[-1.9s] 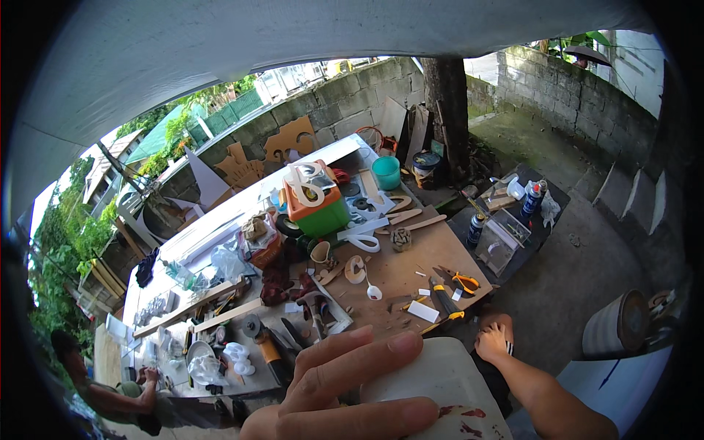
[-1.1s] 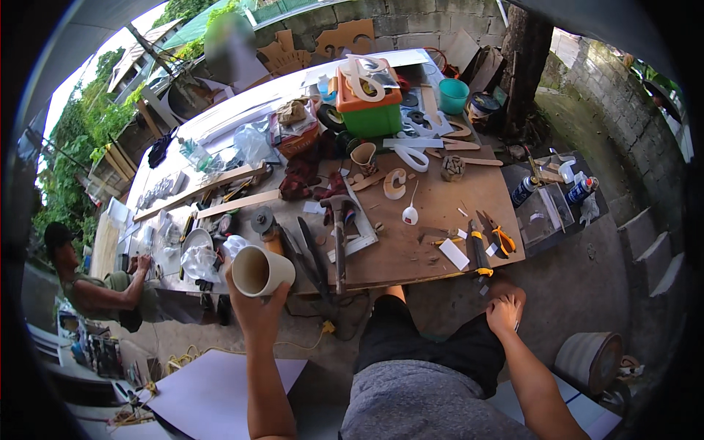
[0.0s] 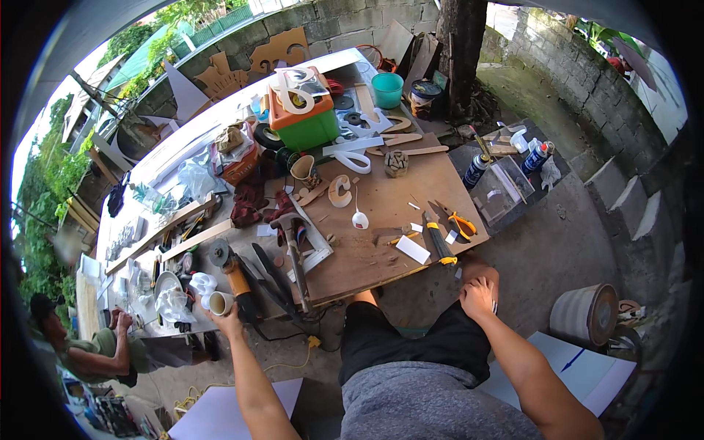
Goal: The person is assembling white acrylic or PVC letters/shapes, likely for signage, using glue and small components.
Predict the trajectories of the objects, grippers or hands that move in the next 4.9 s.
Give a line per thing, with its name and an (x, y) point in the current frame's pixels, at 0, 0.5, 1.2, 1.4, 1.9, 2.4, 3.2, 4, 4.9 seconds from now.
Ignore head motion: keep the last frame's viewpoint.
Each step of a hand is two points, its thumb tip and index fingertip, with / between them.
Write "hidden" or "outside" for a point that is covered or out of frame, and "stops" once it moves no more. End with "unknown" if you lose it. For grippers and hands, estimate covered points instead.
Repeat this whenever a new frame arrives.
wooden letter J cutout: (315, 194) (315, 194) (315, 194) (315, 194) (318, 190) (308, 173) (364, 308) (359, 307) (346, 300)
orange-handled pliers: (458, 223) (458, 223) (458, 223) (458, 223) (458, 223) (458, 223) (445, 224) (413, 269) (389, 294)
left hand: (237, 303)/(210, 299) (245, 299)/(228, 291) (311, 203)/(306, 194) (308, 201)/(305, 195) (310, 204)/(307, 194) (310, 192)/(305, 182) (366, 314)/(368, 324) (369, 314)/(360, 309) (349, 308)/(343, 304)
right hand: (462, 293)/(464, 291) (463, 292)/(463, 290) (463, 293)/(465, 290) (463, 292)/(465, 290) (463, 292)/(464, 290) (460, 292)/(462, 289) (438, 228)/(443, 218) (405, 267)/(401, 273) (380, 296)/(374, 301)

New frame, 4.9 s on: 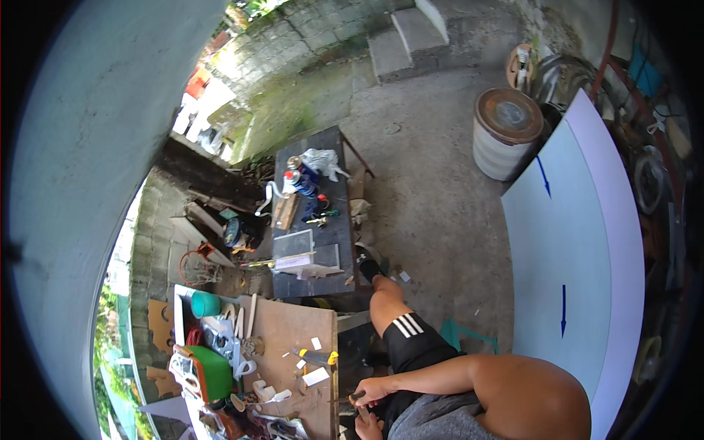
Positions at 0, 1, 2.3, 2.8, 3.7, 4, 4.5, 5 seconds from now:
wooden letter J cutout: (362, 410) (373, 405) (376, 407) stops
left hand: (368, 412)/(367, 411) (381, 407)/(377, 406) stops
right hand: (353, 404)/(358, 406) (359, 390)/(367, 397) (346, 394)/(360, 398) (340, 391)/(351, 399) (342, 397)/(355, 404) stops

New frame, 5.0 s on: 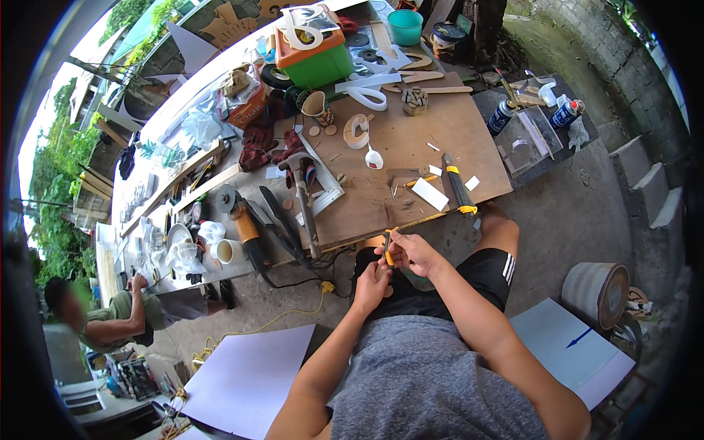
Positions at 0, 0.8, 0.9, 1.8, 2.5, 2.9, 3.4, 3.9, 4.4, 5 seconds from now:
orange-handled pliers: (388, 247) (391, 235) (389, 237) (380, 243) (383, 235) (380, 236) (380, 233) (381, 228) stops
right hand: (395, 230)/(392, 250) (390, 223)/(391, 241) (394, 223)/(392, 241) (381, 232)/(381, 249) (381, 230)/(382, 247) (386, 225)/(383, 243) (379, 224)/(380, 242) (385, 220)/(381, 238) (384, 211)/(387, 231) (388, 213)/(389, 231)

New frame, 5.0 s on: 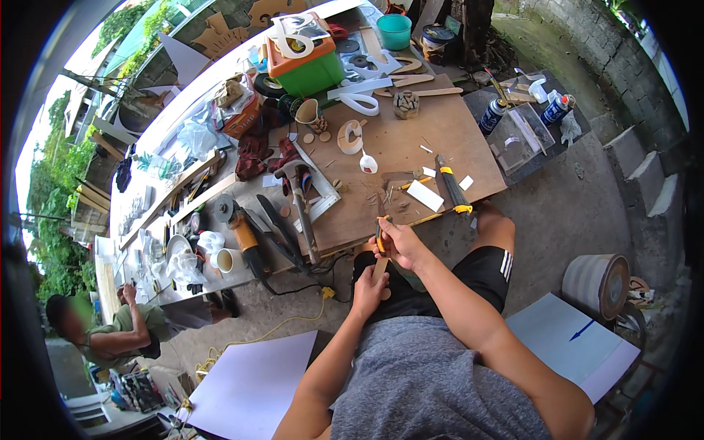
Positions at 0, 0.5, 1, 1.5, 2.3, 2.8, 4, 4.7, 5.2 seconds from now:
orange-handled pliers: (382, 231) (387, 229) (390, 225) (385, 219) (379, 218) (377, 215) (370, 217) (369, 220) (372, 216)
right hand: (384, 217)/(386, 235) (394, 216)/(389, 234) (392, 217)/(390, 236) (389, 204)/(384, 222) (383, 202)/(380, 221) (379, 201)/(378, 220) (371, 204)/(370, 223) stops

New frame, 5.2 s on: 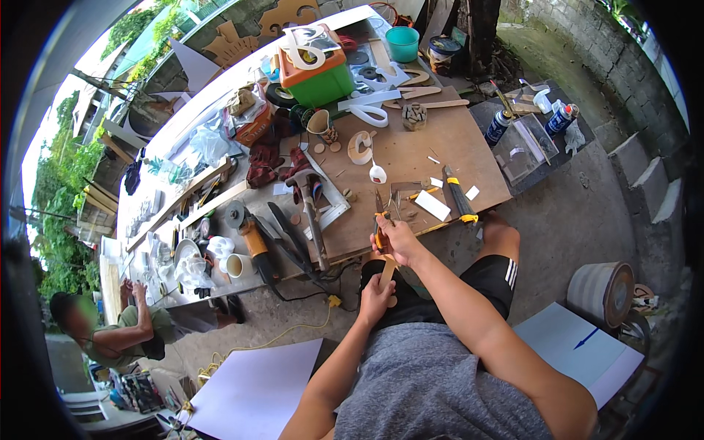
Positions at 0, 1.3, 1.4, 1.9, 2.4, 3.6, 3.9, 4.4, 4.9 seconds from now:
wooden letter J cutout: (387, 273) (388, 272) (388, 273) (387, 273) (385, 271) (385, 273) (386, 274) (385, 274) (347, 237)
orange-handled pliers: (381, 224) (381, 227) (377, 229) (376, 225) (380, 221) (375, 227) (372, 224) (371, 222) (394, 236)
left hand: (393, 280)/(388, 275) (393, 281)/(387, 276) (394, 281)/(388, 275) (393, 281)/(388, 276) (394, 281)/(389, 277) (393, 281)/(387, 277) (392, 281)/(387, 277) (391, 280)/(386, 276) (349, 245)/(336, 233)
right hand: (378, 216)/(378, 233) (383, 215)/(379, 231) (380, 217)/(376, 233) (374, 215)/(373, 232) (374, 218)/(373, 234) (377, 214)/(374, 231) (371, 211)/(369, 229) (368, 210)/(368, 225) (391, 226)/(390, 246)

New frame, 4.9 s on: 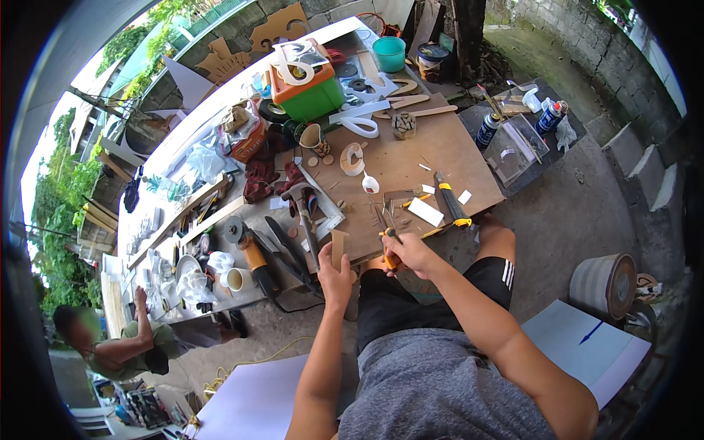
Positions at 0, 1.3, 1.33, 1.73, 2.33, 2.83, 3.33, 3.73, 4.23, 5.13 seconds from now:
wooden letter J cutout: (338, 247) (351, 229) stops
orange-handled pliers: (388, 244) (461, 180) stops
left hand: (345, 256)/(332, 245) (382, 217)/(377, 203) (382, 215)/(375, 202) (383, 203)/(370, 199) (385, 221)/(364, 209) (381, 216)/(372, 214) (377, 217)/(371, 213) (358, 202)/(353, 202) (301, 144)/(295, 147) (387, 231)/(371, 219)
right hand: (385, 235)/(385, 254) (468, 189)/(470, 186) (468, 190)/(470, 188) (480, 213)/(482, 210) (494, 233)/(496, 232) (493, 247)/(495, 247) (491, 246)/(493, 245) (493, 236)/(496, 235) stops

